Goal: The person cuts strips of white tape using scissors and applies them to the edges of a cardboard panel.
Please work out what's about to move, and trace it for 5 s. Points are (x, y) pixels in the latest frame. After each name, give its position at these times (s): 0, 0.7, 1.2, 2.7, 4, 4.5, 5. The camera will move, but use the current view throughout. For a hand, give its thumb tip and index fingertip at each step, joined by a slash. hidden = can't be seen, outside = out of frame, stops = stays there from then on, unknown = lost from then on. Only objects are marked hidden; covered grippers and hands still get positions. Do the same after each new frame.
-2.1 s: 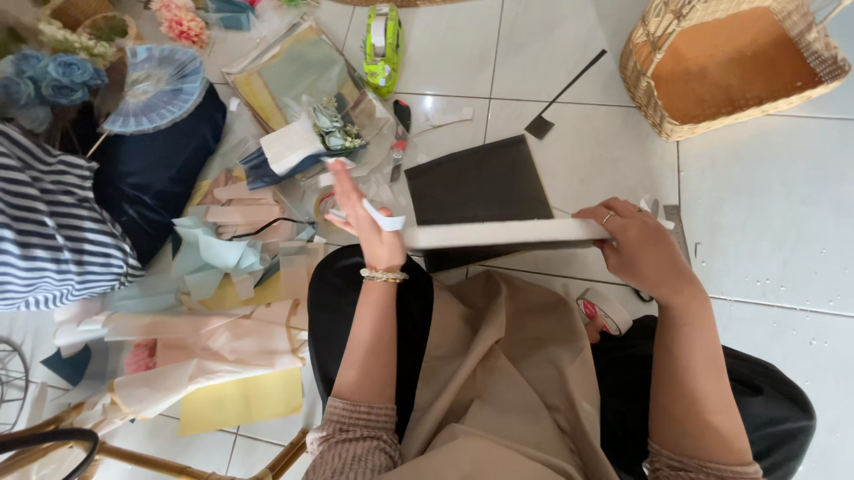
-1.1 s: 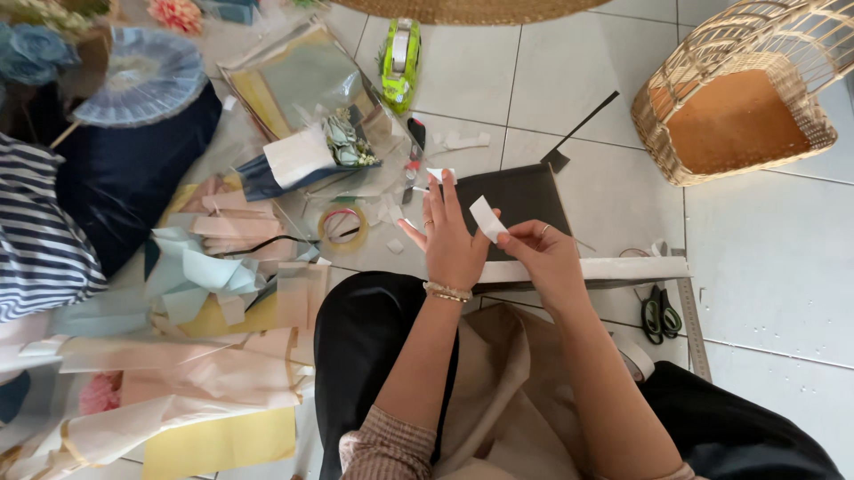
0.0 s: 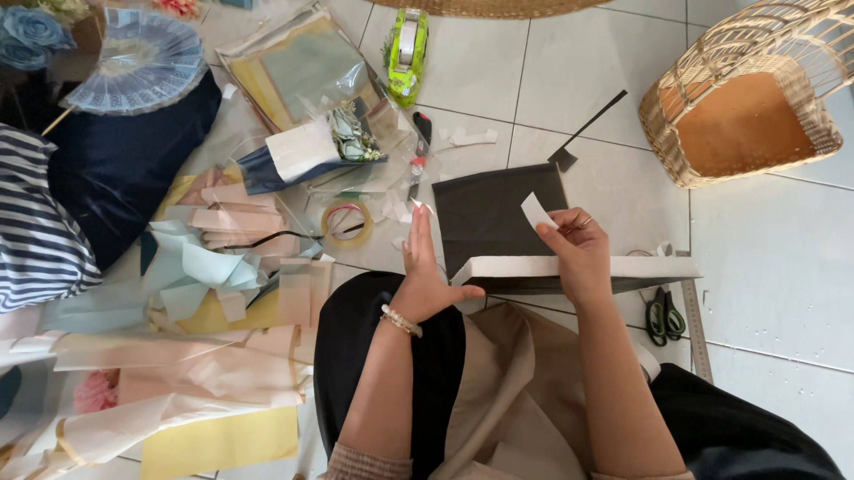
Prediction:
black-covered panel with white edge: (574, 272) (578, 274) (577, 271) (580, 269) (581, 272) (584, 277) (590, 284)
white tape strip: (538, 213) (524, 224) (503, 266) (499, 267) stops
white tape strip: (419, 205) (446, 204) (445, 206) (457, 204) (459, 211) stops
left hand: (488, 292)/(424, 205) (479, 265)/(443, 201) (478, 263)/(443, 202) (492, 264)/(455, 200) (489, 263)/(460, 208) (493, 267)/(463, 210) (496, 273)/(459, 206)
right hand: (536, 225)/(551, 228) (528, 236)/(548, 212) (511, 268)/(514, 254) (511, 271)/(512, 257) (514, 267)/(524, 259) (510, 273)/(534, 267) (575, 300)/(576, 262)

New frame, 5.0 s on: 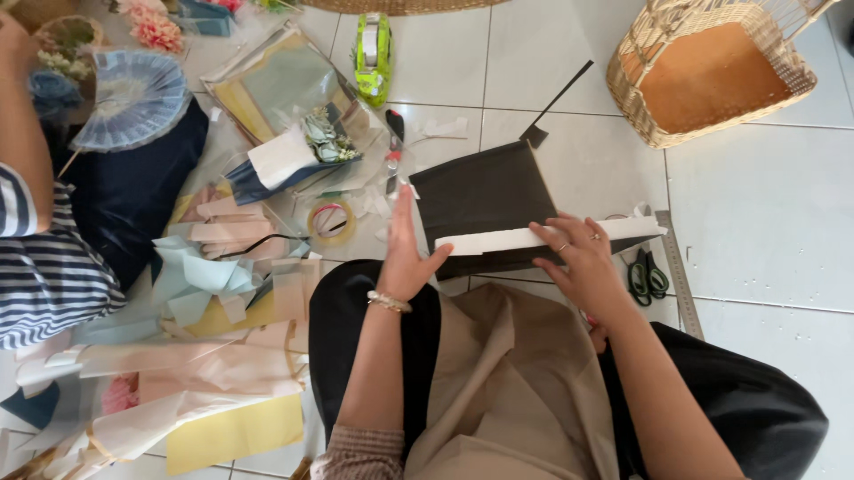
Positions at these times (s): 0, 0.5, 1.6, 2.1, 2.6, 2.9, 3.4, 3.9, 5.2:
white tape strip: (459, 245) (471, 245) (473, 238) (465, 239) (458, 241) (464, 246) (452, 245) (422, 244) (482, 222)
white tape strip: (411, 189) (554, 244) (559, 237) (547, 229) (531, 228) (522, 223) (529, 204) (529, 206) (507, 186)
white tape strip: hidden (564, 294) hidden hidden hidden hidden hidden hidden (385, 239)
white tape strip: hidden (543, 305) (518, 305) (462, 274) (409, 245) (400, 241) (377, 255) (368, 270) (337, 275)
left hand: (451, 244)/(408, 186) (525, 277)/(538, 228) (518, 300)/(488, 244) (492, 286)/(462, 240) (495, 254)/(476, 244) (480, 246)/(473, 253) (437, 237)/(435, 244) (405, 246)/(412, 256) (455, 262)/(425, 235)
right hand: (533, 263)/(529, 227) (579, 243)/(562, 219) (573, 238)/(574, 242) (556, 224)/(562, 228) (543, 224)/(548, 230) (523, 230)/(539, 227) (520, 238)/(547, 212) (518, 238)/(545, 214) (499, 219)/(528, 191)

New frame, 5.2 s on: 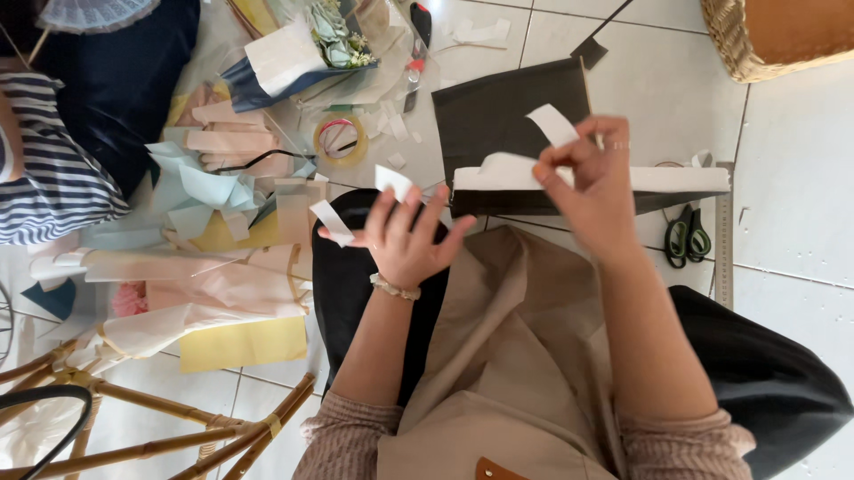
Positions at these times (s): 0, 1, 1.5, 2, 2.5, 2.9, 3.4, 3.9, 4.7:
white tape strip: (514, 169) (485, 181) (483, 180) (482, 180) (482, 178) (481, 178) (479, 176) (479, 177) (478, 183)
white tape strip: (552, 125) (511, 133) (501, 136) (503, 137) (503, 133) (501, 134) (504, 129) (507, 120) (510, 127)
white tape strip: (392, 183) hidden hidden hidden (427, 148) (428, 148) (429, 147) (432, 147) hidden
white tape strip: (332, 223) (368, 177) (369, 177) (370, 174) (371, 173) (372, 172) (373, 173) (374, 177) hidden
left hand: (474, 217)/(442, 183) (452, 173)/(456, 173) (454, 173)/(457, 172) (456, 170)/(457, 169) (458, 170)/(455, 168) (461, 172)/(458, 169) (458, 169)/(455, 168) (458, 171)/(455, 171) (471, 167)/(458, 182)
right hand: (536, 167)/(579, 135) (510, 174)/(532, 144) (503, 177)/(520, 147) (506, 177)/(523, 147) (511, 174)/(524, 142) (510, 175)/(520, 144) (506, 182)/(525, 140) (502, 185)/(524, 135) (502, 176)/(525, 143)

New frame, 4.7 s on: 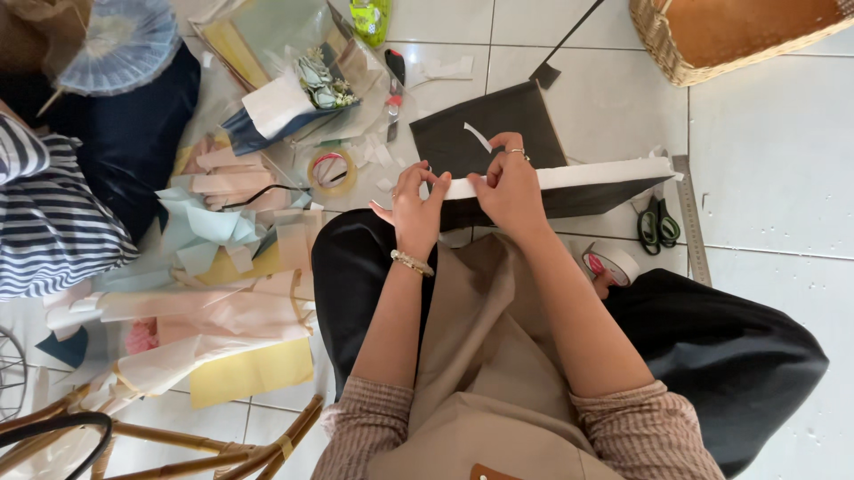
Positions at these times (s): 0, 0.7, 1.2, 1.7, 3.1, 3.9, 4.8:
white tape strip: (478, 136) (543, 170) (546, 174) (551, 175) (543, 177) (536, 175) hidden
white tape strip: hidden hidden hidden hidden (489, 144) (505, 150) (565, 162)
white tape strip: hidden hidden hidden hidden (426, 170) (438, 174) (549, 215)
left hand: (449, 174)/(439, 189) (458, 173)/(443, 187) (458, 170)/(444, 185) (459, 171)/(445, 186) (513, 191)/(522, 162) (515, 181)/(526, 179) (530, 207)/(525, 138)
right hand: (477, 179)/(492, 148) (558, 163)/(558, 166) (561, 163)/(559, 173) (567, 164)/(564, 174) (555, 167)/(556, 173) (549, 175)/(559, 169) (607, 154)/(567, 159)

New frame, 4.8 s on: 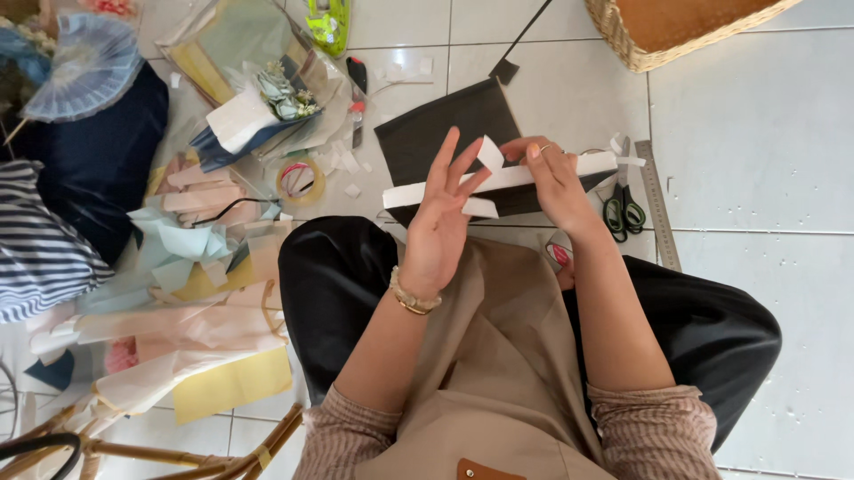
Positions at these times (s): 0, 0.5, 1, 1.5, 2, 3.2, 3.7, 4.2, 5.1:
black-covered panel with white edge: (502, 187) (501, 189) (504, 186) (518, 179) (524, 176) (527, 176) (527, 177) (523, 174) (498, 191)
white tape strip: (490, 155) (518, 153) (610, 129) (600, 156) (608, 164) (610, 170) (614, 170) (612, 163) (596, 168)
white tape strip: (480, 208) (455, 213) (435, 217) (463, 169) (485, 159) (497, 168) hidden hidden hidden
left hand: (458, 201)/(451, 134) (456, 207)/(440, 145) (501, 232)/(513, 184) (531, 183)/(541, 171) (537, 181)/(574, 160) (547, 188)/(602, 162) (547, 195)/(605, 166) (547, 190)/(605, 160) (549, 196)/(592, 162)
right hand: (534, 142)/(503, 151) (534, 163)/(533, 162) (628, 131)/(626, 131) (614, 152)/(610, 155) (615, 160)/(611, 161) (626, 165)/(622, 170) (632, 162)/(631, 169) (629, 163)/(648, 169) (602, 156)/(631, 163)

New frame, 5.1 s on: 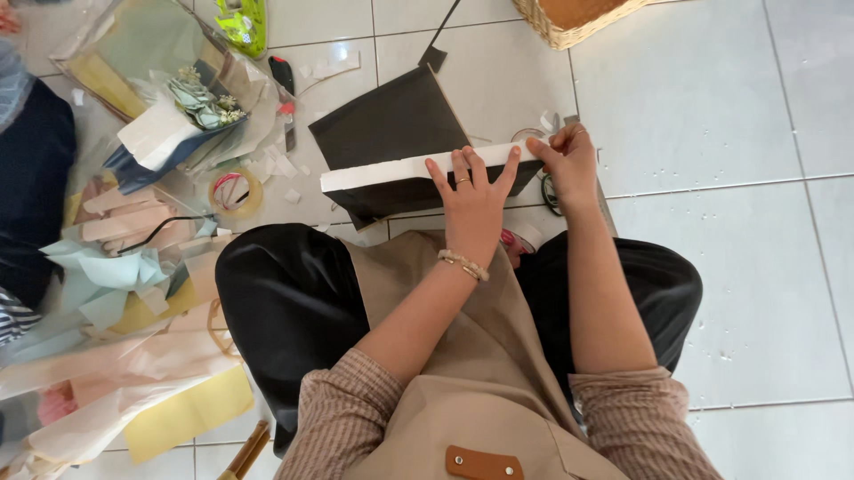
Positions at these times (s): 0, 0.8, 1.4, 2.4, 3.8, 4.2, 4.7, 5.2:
black-covered panel with white edge: (434, 183) (429, 180) (427, 194) (427, 194) (429, 135) (426, 138) (405, 143) (389, 144)
white tape strip: hidden (274, 234) (383, 242) (570, 140) (644, 117) (632, 124) (627, 145) (441, 208)
left hand: (482, 183)/(517, 146) (341, 230)/(313, 186) (337, 263)/(321, 190) (296, 192)/(269, 164) (366, 179)/(340, 173) (365, 185)/(338, 176) (370, 189)/(354, 165) (429, 211)/(424, 211)
right hand: (530, 139)/(557, 143) (514, 142)/(534, 142) (424, 244)/(424, 229) (575, 156)/(584, 158) (641, 133)/(647, 117) (633, 122)/(655, 95) (627, 146)/(631, 147) (444, 215)/(448, 211)

